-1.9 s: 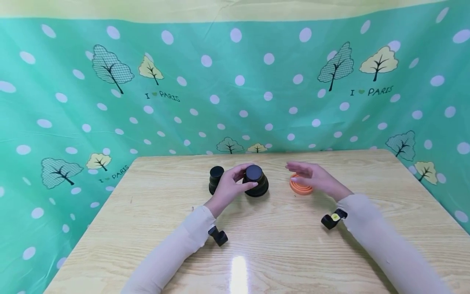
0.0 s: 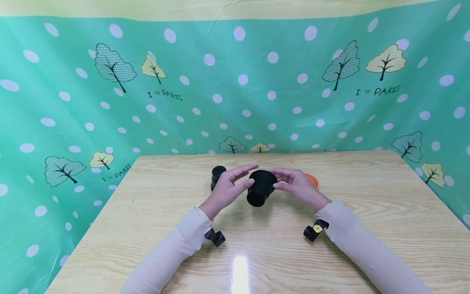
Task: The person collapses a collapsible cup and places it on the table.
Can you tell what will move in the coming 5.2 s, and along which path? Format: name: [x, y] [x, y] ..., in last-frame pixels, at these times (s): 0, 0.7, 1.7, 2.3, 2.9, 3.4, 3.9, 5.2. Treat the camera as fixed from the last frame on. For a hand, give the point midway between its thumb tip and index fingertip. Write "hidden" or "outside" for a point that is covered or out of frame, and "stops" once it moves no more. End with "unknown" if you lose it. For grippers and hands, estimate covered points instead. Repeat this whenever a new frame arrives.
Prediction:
black collapsible cup: [261, 187] [263, 196] [262, 192] [263, 189] [270, 177] [267, 177] [263, 182] [268, 180]
left hand: [253, 173] [258, 183] [257, 179] [257, 178] [255, 167] stops
right hand: [268, 179] [269, 186] [263, 179] [264, 179] [273, 167] [274, 168] [268, 171] [272, 170]

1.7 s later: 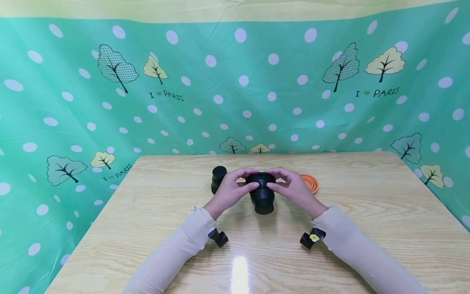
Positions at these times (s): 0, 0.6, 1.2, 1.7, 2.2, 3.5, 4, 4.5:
black collapsible cup: [262, 192] [263, 189] [270, 177] [267, 177] [263, 182] [268, 180] [267, 181] [261, 183]
left hand: [257, 179] [257, 178] [256, 167] [257, 168] [254, 170] stops
right hand: [263, 179] [264, 179] [273, 167] [274, 168] [268, 171] [272, 170] [271, 170] [267, 173]

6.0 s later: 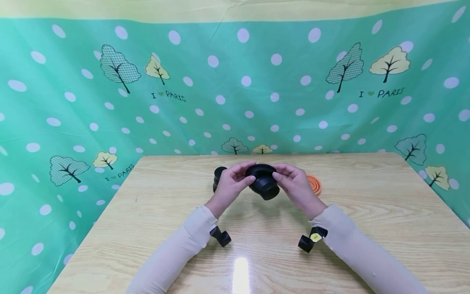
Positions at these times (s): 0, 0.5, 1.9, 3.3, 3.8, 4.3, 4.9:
right hand: [270, 171] [267, 172] [267, 168] [265, 174] [259, 177] [266, 170] [263, 170]

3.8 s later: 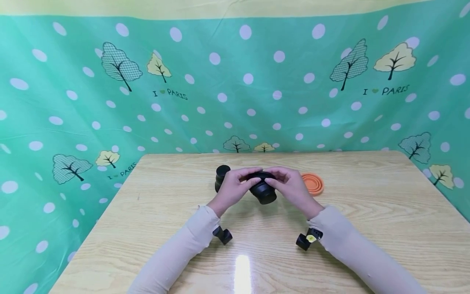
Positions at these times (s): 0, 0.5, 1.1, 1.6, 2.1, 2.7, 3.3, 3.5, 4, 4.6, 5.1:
black collapsible cup: [263, 187] [264, 180] [263, 181] [264, 182] [263, 182] [262, 183] [262, 179] [263, 175] [265, 174] [262, 178] [264, 182]
right hand: [262, 176] [268, 169] [266, 169] [265, 172] [265, 175] [262, 177] [264, 172] [267, 168] [269, 164] [264, 172] [260, 180]

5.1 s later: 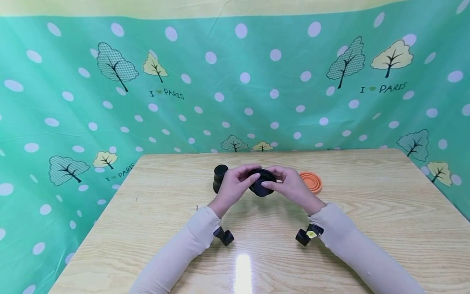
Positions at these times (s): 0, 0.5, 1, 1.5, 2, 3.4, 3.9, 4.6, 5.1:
black collapsible cup: [262, 182] [262, 177] [259, 177] [260, 180] [260, 172] [261, 182] [262, 175] [260, 177] [260, 181]
right hand: [258, 179] [263, 173] [260, 172] [260, 175] [264, 169] [260, 175] [265, 167] [264, 170] [260, 175]

